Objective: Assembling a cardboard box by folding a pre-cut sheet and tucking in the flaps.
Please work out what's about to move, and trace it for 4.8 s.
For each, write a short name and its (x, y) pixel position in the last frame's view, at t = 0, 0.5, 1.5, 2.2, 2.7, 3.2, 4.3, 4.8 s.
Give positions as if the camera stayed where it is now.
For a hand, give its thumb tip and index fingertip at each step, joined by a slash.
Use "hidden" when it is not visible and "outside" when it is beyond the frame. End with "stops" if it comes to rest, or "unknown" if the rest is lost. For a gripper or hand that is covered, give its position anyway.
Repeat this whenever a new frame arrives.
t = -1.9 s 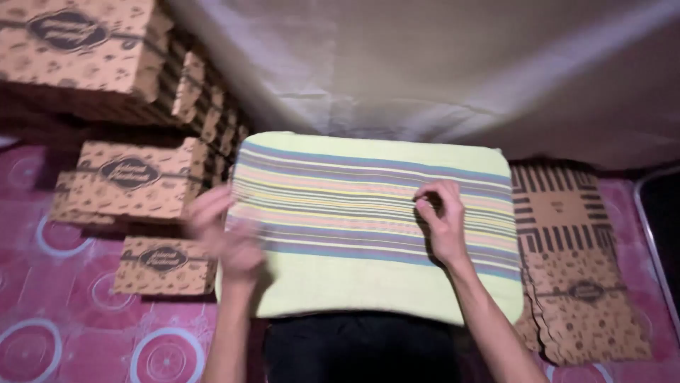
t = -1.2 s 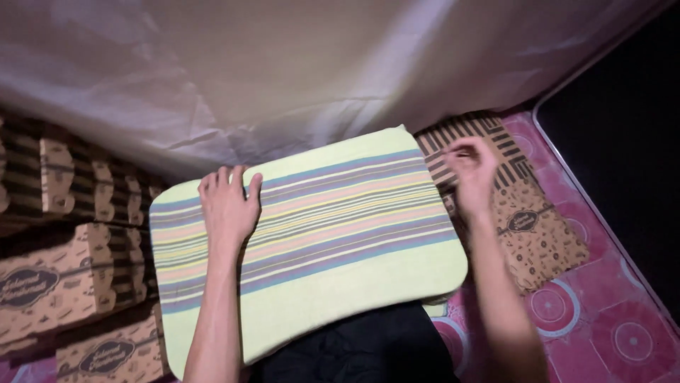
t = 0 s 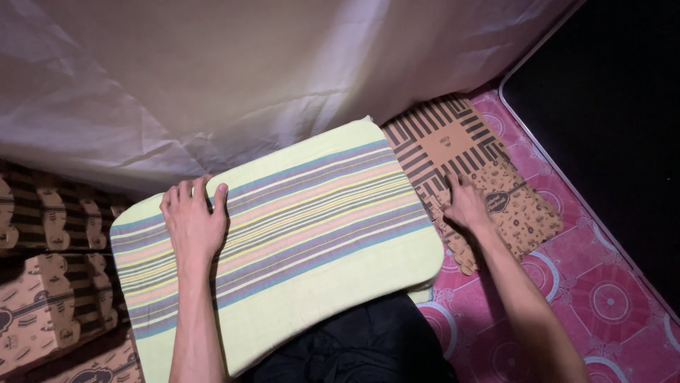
pre-cut printed cardboard box sheet: (472, 176) (472, 176) (472, 176) (472, 176) (472, 173) (472, 171) (481, 165) (464, 184)
right hand: (443, 206)/(448, 176) (428, 218)/(436, 174) (436, 213)/(431, 179) (430, 211)/(430, 207) (431, 210)/(429, 205) (435, 210)/(431, 209) (460, 200)/(458, 185) (503, 172)/(502, 169)

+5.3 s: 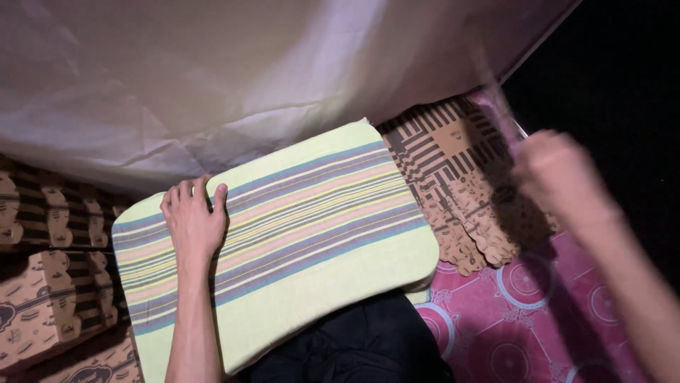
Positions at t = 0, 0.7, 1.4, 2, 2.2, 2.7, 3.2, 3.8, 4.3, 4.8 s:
pre-cut printed cardboard box sheet: (512, 133) (475, 180) (467, 188) (466, 185) (469, 185) (490, 154) (425, 154) (281, 216) (267, 252) (282, 249)
left hand: (222, 187)/(208, 179) (224, 186)/(209, 183) (219, 187)/(205, 184) (220, 188)/(206, 184) (220, 187)/(207, 183) (217, 192)/(202, 184) (196, 198)/(193, 168) (237, 337)/(209, 319) (340, 367)/(335, 360) (228, 340)/(179, 326)
right hand: (533, 175)/(525, 159) (496, 169)/(516, 166) (482, 182)/(511, 175) (424, 217)/(446, 175) (438, 208)/(446, 199) (529, 154)/(528, 150) (542, 173)/(553, 161) (313, 136)/(297, 141) (204, 188)/(169, 176) (352, 223)/(362, 186)

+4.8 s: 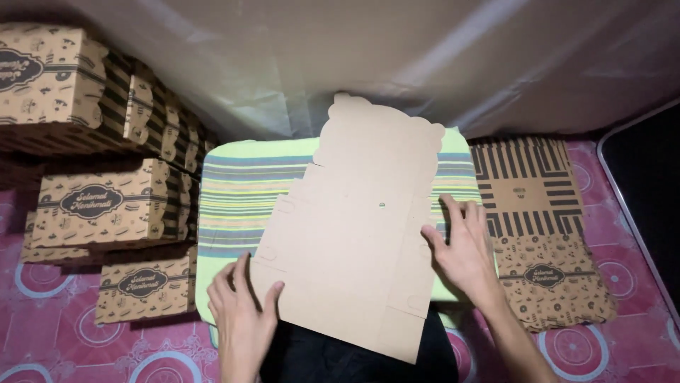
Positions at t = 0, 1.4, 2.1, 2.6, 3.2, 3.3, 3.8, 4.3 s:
pre-cut printed cardboard box sheet: (356, 223) (343, 146) (328, 143) (330, 144) (330, 138) stops
left hand: (280, 284)/(244, 255) (282, 212)/(237, 181) (329, 258)/(328, 224) (327, 238)/(330, 222) (317, 190)/(300, 191) (311, 194)/(296, 184) (258, 222)/(275, 219) (258, 215)/(273, 210)
right hand: (426, 224)/(446, 193) (422, 129)/(437, 99) (360, 257)/(356, 213) (370, 230)/(368, 211) (383, 201)/(385, 182) (393, 202)/(387, 178) (426, 194)/(420, 194) (430, 195)/(419, 195)

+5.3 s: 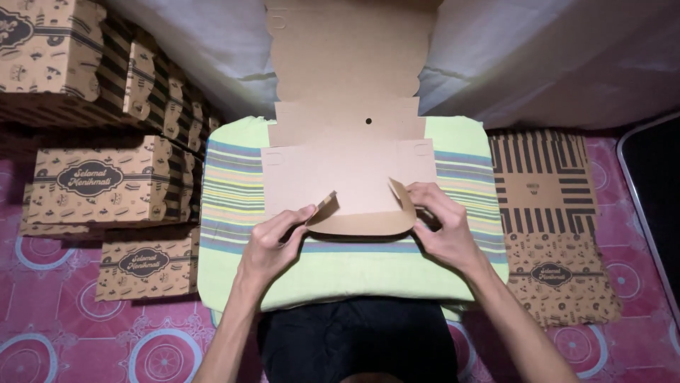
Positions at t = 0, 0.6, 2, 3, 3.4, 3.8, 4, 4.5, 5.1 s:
pre-cut printed cardboard box sheet: (348, 130) (350, 133) (354, 137) (347, 161) stops
left hand: (307, 224)/(312, 219) (306, 224)/(317, 218) (308, 210)/(306, 206) (312, 246)/(289, 214) (283, 240)/(246, 209) (296, 242)/(254, 202) (300, 240)/(265, 203) (302, 243)/(275, 204) (306, 245)/(275, 200)
right hand: (404, 214)/(401, 202) (409, 211)/(393, 204) (380, 224)/(391, 179) (323, 263)/(306, 236) (323, 261)/(304, 233) (323, 259)/(304, 233) (321, 258)/(300, 231) (323, 259)/(305, 234) (324, 262)/(309, 238)

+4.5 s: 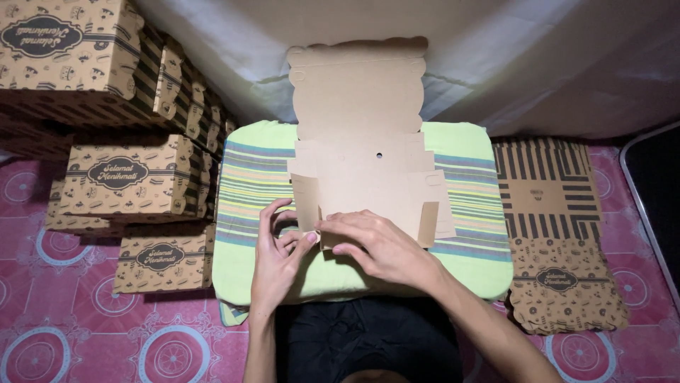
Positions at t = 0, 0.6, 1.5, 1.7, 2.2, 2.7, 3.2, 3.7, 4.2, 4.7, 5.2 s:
left hand: (315, 235)/(289, 198) (319, 237)/(290, 194) (318, 236)/(287, 193) (318, 232)/(287, 191) (317, 231)/(312, 229) (319, 233)/(312, 232) (319, 241)/(315, 240) (323, 245)/(314, 229) (322, 248)/(318, 249) (326, 243)/(327, 224) (331, 249)/(326, 237)
right hand: (335, 249)/(318, 226) (337, 252)/(322, 230) (336, 250)/(325, 232) (336, 250)/(325, 232) (339, 258)/(321, 218) (354, 257)/(320, 236) (361, 257)/(320, 235) (352, 240)/(328, 237) (331, 235)/(329, 246) (338, 243)/(342, 248) (339, 242)/(341, 249)

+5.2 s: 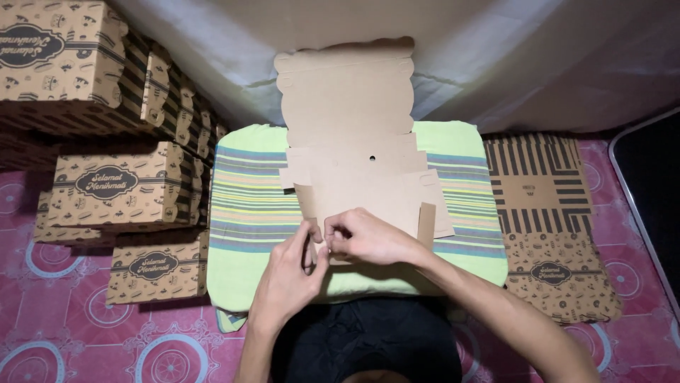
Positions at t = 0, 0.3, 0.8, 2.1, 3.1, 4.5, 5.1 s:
pre-cut printed cardboard box sheet: (353, 161) (355, 160) (354, 162) (356, 173) (355, 181) (350, 184) (349, 185)
left hand: (324, 252)/(319, 241) (319, 254)/(320, 240) (320, 249)/(322, 233) (304, 258)/(294, 193) (370, 266)/(377, 237) (409, 273)/(414, 245) (416, 294)/(421, 272)
right hand: (332, 245)/(335, 252) (336, 246)/(337, 254) (382, 222)/(378, 223) (445, 228)/(449, 212) (441, 240)/(448, 217) (413, 245)/(415, 224) (435, 246)/(435, 218)

